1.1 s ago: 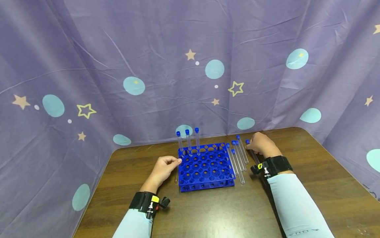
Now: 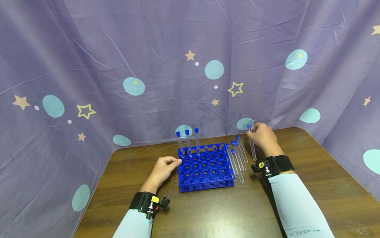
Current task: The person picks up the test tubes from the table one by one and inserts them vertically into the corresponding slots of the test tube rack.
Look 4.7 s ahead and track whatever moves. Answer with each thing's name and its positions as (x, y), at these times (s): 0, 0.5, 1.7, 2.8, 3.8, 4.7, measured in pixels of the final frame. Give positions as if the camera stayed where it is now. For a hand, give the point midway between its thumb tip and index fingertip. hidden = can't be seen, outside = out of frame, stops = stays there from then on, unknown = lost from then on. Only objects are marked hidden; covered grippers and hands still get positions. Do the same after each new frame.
clear test tube with blue cap: (252, 143) (248, 132) (230, 124) (206, 136) (206, 142) (206, 141)
right hand: (246, 132) (245, 122) (229, 117) (201, 129) (200, 136) (206, 136)

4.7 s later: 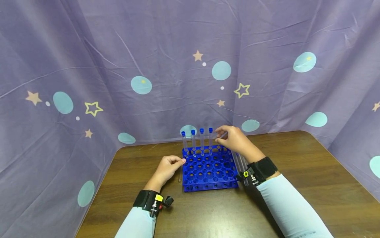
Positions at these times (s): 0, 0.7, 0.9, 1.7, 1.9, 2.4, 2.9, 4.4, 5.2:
clear test tube with blue cap: (248, 152) (248, 152) (248, 152) (248, 152) (248, 152) (247, 151) (250, 151) (252, 151) (249, 144)
right hand: (211, 137) (226, 137) (229, 137) (240, 141) (241, 142) (242, 146) (243, 147) (245, 149) (242, 140)

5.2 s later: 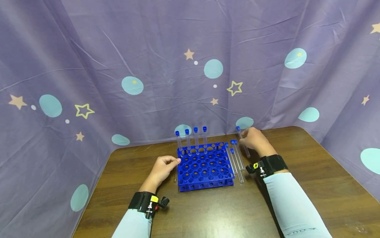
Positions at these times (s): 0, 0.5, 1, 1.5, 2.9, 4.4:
clear test tube with blue cap: (243, 141) (240, 135) (236, 128) (231, 124) (214, 137) (214, 139)
right hand: (237, 138) (234, 131) (232, 125) (228, 122) (209, 135) (209, 141)

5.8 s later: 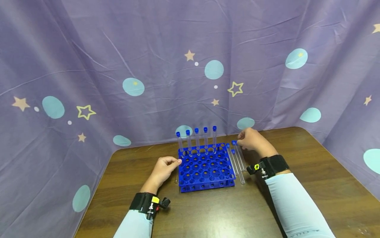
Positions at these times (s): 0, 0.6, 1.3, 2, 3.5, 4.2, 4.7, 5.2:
clear test tube with blue cap: (241, 157) (241, 156) (244, 156) (246, 154) (238, 137) (233, 127) (229, 127) (225, 131)
right hand: (234, 141) (236, 147) (237, 148) (238, 149) (230, 130) (229, 122) (227, 122) (222, 126)

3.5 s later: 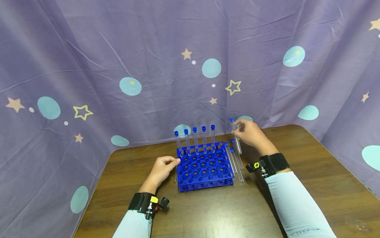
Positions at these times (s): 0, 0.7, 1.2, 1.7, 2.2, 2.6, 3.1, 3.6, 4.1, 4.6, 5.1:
clear test tube with blue cap: (236, 136) (231, 125) (228, 125) (223, 130) (221, 136) stops
left hand: (175, 162) (175, 162) (175, 162) (175, 162) (175, 162) (175, 162) (175, 162) (175, 162) (171, 161) (168, 156) (171, 155)
right hand: (229, 129) (228, 120) (225, 121) (220, 125) (216, 133) (217, 135) (217, 138) (218, 139) (219, 145) (219, 148) (220, 149)

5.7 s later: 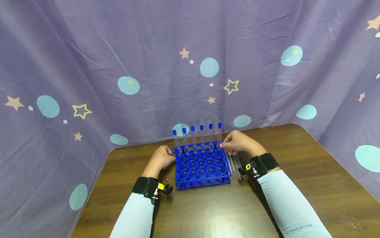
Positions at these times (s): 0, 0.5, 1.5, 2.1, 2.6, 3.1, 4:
clear test tube with blue cap: (170, 166) (169, 166) (162, 144) (164, 137) (174, 142) (176, 147) (177, 151)
left hand: (168, 158) (166, 162) (157, 138) (159, 133) (169, 138) (172, 144) (173, 149)

